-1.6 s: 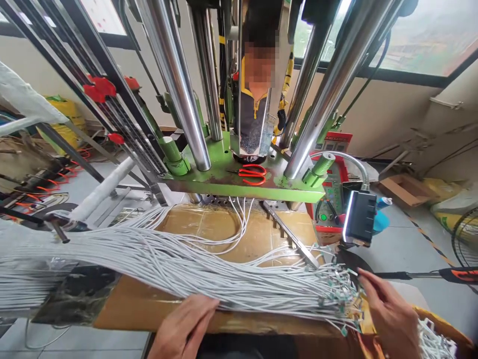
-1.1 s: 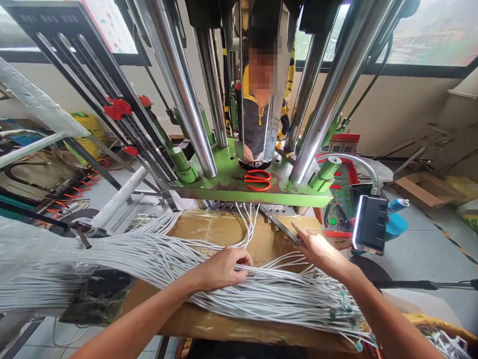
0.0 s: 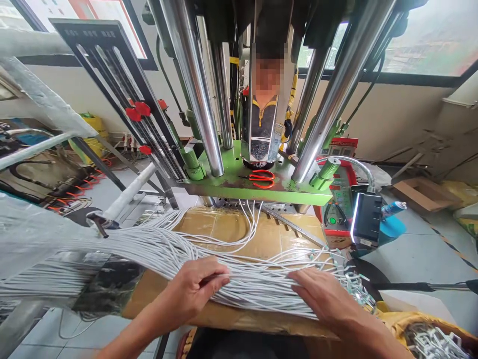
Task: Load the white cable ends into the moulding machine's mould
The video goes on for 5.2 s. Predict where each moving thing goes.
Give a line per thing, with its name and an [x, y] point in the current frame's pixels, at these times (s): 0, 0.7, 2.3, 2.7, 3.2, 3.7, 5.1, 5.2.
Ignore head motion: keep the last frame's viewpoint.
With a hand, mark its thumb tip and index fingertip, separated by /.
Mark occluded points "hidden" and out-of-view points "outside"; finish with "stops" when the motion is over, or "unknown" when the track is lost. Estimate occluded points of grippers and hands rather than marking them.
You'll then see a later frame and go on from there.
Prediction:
long steel connector holder bar: [294, 228] [294, 228] [272, 243] stops
small bunch of white cables: [243, 276] [246, 311] [258, 280] [258, 274] [256, 273] [245, 267] [244, 259] [244, 261]
left hand: [236, 279]/[234, 289] [258, 312]/[254, 333] [266, 280]/[273, 281] [266, 276]/[275, 274] [266, 273]/[274, 274] [259, 252]/[257, 251] [256, 242]/[256, 238] [259, 246]/[261, 245]
right hand: [290, 285]/[288, 289] [288, 299]/[287, 306] [275, 264]/[273, 250] [278, 266]/[271, 246] [279, 266]/[271, 246] [273, 267]/[271, 251] [272, 266]/[269, 249] [272, 266]/[270, 248]

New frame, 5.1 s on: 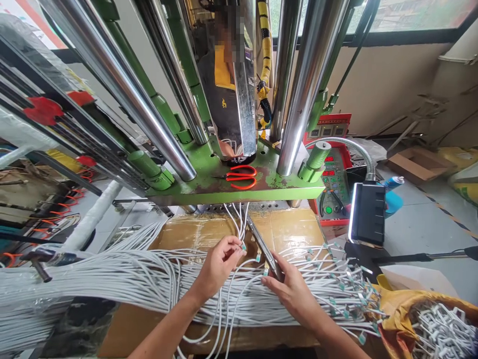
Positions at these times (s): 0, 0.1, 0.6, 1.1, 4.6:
long steel connector holder bar: [265, 249] [265, 249] [265, 249] [269, 249] [279, 247]
small bunch of white cables: [239, 224] [239, 224] [239, 224] [239, 224] [216, 208]
small bunch of white cables: [232, 273] [232, 275] [236, 272] [236, 273] [254, 262]
left hand: [244, 251]/[244, 245] [248, 255]/[250, 252] [248, 249]/[254, 247] [249, 249]/[257, 246] [216, 196]/[226, 202]
right hand: [263, 277]/[260, 255] [263, 277]/[261, 254] [263, 276]/[261, 253] [271, 277]/[266, 253] [258, 194]/[262, 199]

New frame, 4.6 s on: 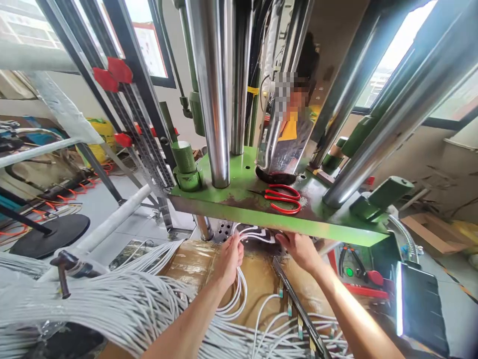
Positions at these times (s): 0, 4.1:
small bunch of white cables: [269, 323] [261, 254]
left hand: [243, 232]/[248, 238] [252, 221]/[251, 216]
right hand: [281, 238]/[284, 243] [284, 227]/[282, 221]

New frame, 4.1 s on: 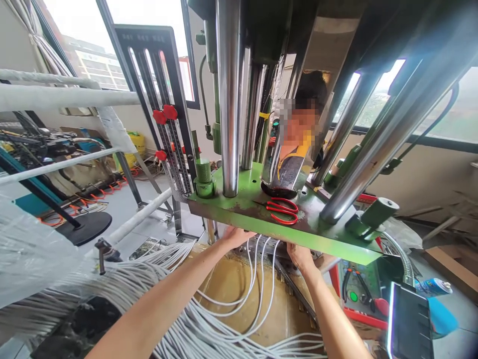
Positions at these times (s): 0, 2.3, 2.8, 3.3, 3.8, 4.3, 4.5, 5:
long steel connector holder bar: [297, 292] [297, 292] [297, 292] [297, 292] [296, 297] [305, 308] stops
small bunch of white cables: [261, 264] [261, 281] stops
small bunch of white cables: hidden hidden hidden hidden outside [258, 331] outside outside

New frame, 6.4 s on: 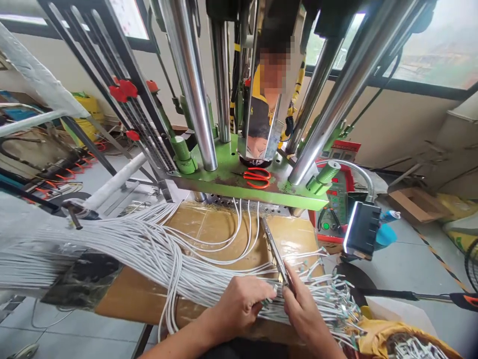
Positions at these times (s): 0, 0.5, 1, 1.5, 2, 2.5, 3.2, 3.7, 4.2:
small bunch of white cables: [261, 293] [267, 294] [265, 296] [251, 272] [257, 280] [254, 280] [245, 274] [248, 275] [245, 270]
left hand: [261, 301]/[281, 301] [263, 298]/[284, 296] [267, 294]/[282, 294] [264, 269]/[264, 270] [259, 276]/[276, 274] [263, 272]/[276, 274] [259, 256]/[260, 256] [260, 258]/[271, 257] [251, 240]/[255, 246]
right hand: [284, 286]/[279, 262] [284, 286]/[280, 263] [281, 288]/[279, 262] [275, 288]/[280, 261] stops

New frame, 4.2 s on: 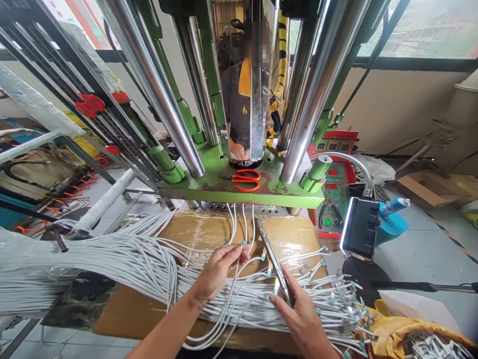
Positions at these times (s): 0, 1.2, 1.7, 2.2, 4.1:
long steel connector holder bar: [275, 261] [290, 273] [272, 250] stops
small bunch of white cables: [243, 227] [243, 227] [218, 209] [208, 206] [202, 190]
small bunch of white cables: [239, 278] [251, 268] [242, 259] stops
left hand: [243, 246]/[249, 252] [264, 251]/[277, 243] [243, 215]/[238, 193] [241, 213]/[230, 195] [225, 201]/[232, 205]
right hand: [273, 292]/[278, 263] [293, 300]/[290, 265] [277, 225]/[278, 231] [239, 187]/[247, 184] [262, 197]/[266, 201]

